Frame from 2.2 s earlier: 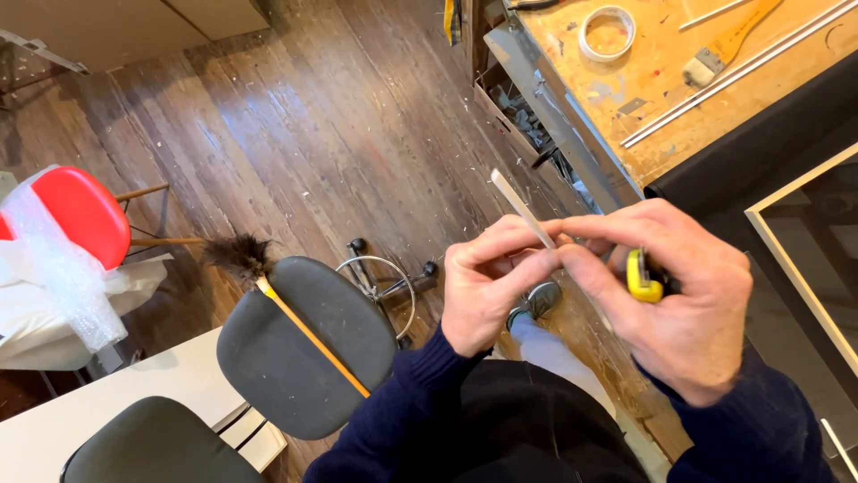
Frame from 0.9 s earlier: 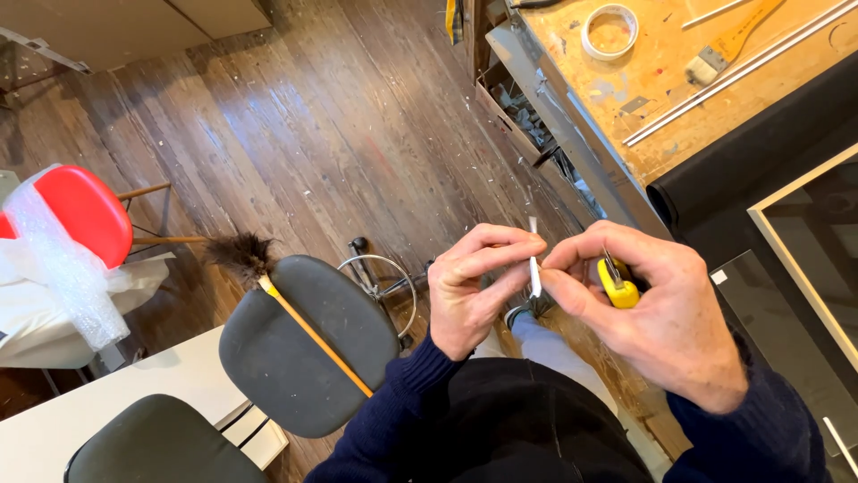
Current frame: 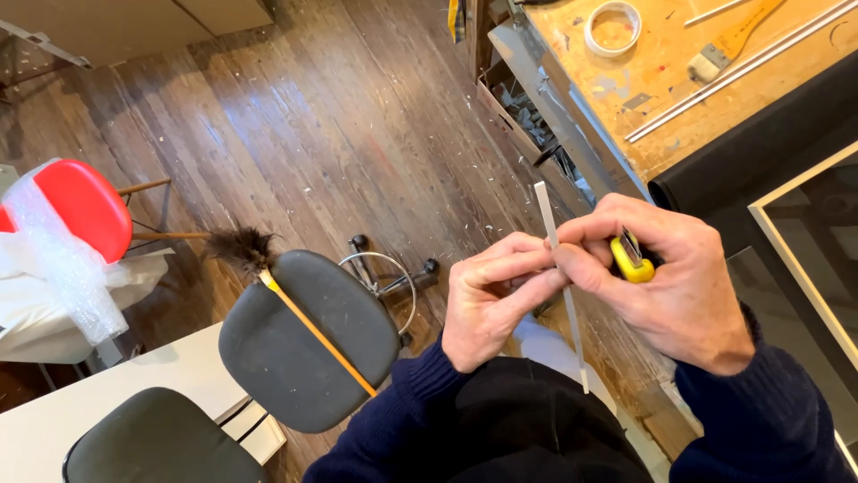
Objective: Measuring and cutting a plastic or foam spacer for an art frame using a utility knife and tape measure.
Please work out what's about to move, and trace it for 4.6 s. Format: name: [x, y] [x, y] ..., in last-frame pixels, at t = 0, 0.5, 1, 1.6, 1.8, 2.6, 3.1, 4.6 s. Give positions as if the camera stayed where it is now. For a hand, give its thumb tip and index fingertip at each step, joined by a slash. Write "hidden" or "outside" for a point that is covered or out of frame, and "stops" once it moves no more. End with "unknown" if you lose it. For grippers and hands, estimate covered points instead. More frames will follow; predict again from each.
thin white spacer strip: [564, 279] [565, 270] [565, 255] [572, 268] [571, 274] [558, 283] [549, 272] [564, 271]
yellow and black utility knife: [633, 258] [676, 276] [659, 297] [644, 295] [632, 295] [621, 301] [630, 298] [650, 258]
left hand: [557, 282]/[566, 258] [564, 278]/[570, 240] [565, 279]/[562, 242] [560, 279]/[564, 246] [560, 279]/[563, 249] [562, 286]/[559, 261] [561, 289]/[561, 264] [567, 280]/[565, 226]
right hand: [564, 254]/[563, 246] [580, 259]/[591, 236] [573, 271]/[583, 251] [575, 270]/[588, 255] [566, 273]/[590, 263] [566, 281]/[577, 271] [576, 276]/[582, 267] [587, 249]/[618, 227]

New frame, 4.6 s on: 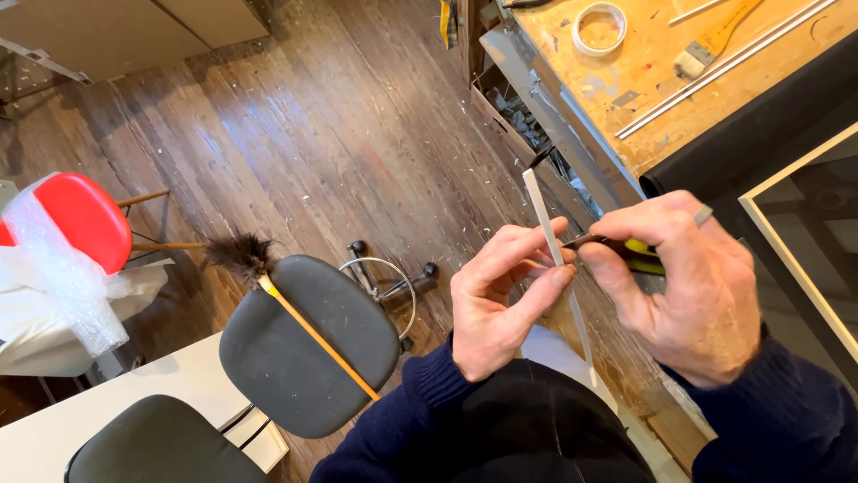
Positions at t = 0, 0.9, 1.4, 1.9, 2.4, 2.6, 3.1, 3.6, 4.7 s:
thin white spacer strip: [562, 268] [569, 276] [568, 273] [572, 283] [569, 273] [566, 267] [565, 257] [548, 267] [445, 229]
yellow and black utility knife: [646, 254] [679, 247] [679, 245] [685, 242] [667, 238] [659, 280] [656, 286] [684, 259] [665, 349]
left hand: [565, 278]/[561, 224] [573, 278]/[573, 224] [572, 277]/[573, 225] [573, 278]/[574, 226] [575, 278]/[572, 225] [569, 274]/[565, 225] [568, 277]/[561, 237] [540, 260]/[544, 221] [377, 186]/[389, 156]
right hand: [583, 246]/[614, 223] [586, 235]/[613, 218] [588, 231]/[614, 213] [591, 233]/[611, 218] [596, 237]/[628, 202] [551, 281]/[582, 211] [568, 247]/[580, 226] [597, 247]/[613, 232] [602, 378]/[571, 329]

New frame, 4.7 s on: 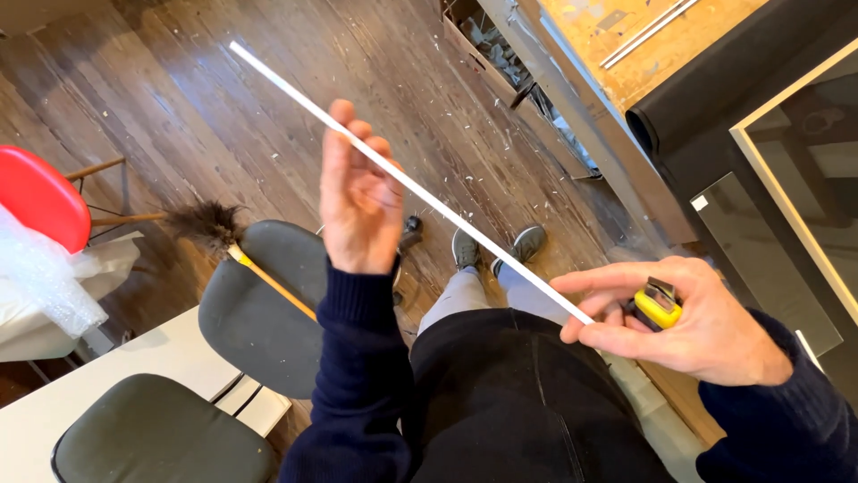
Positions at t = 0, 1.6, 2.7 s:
thin white spacer strip: [413, 186] [443, 197] [479, 177]
yellow and black utility knife: [656, 305] [702, 116] [687, 103]
left hand: [333, 142]/[344, 106] [405, 178]/[415, 157] [485, 200]/[506, 175]
right hand: [588, 335]/[555, 287] [691, 119]/[704, 123] [584, 298]/[580, 273]

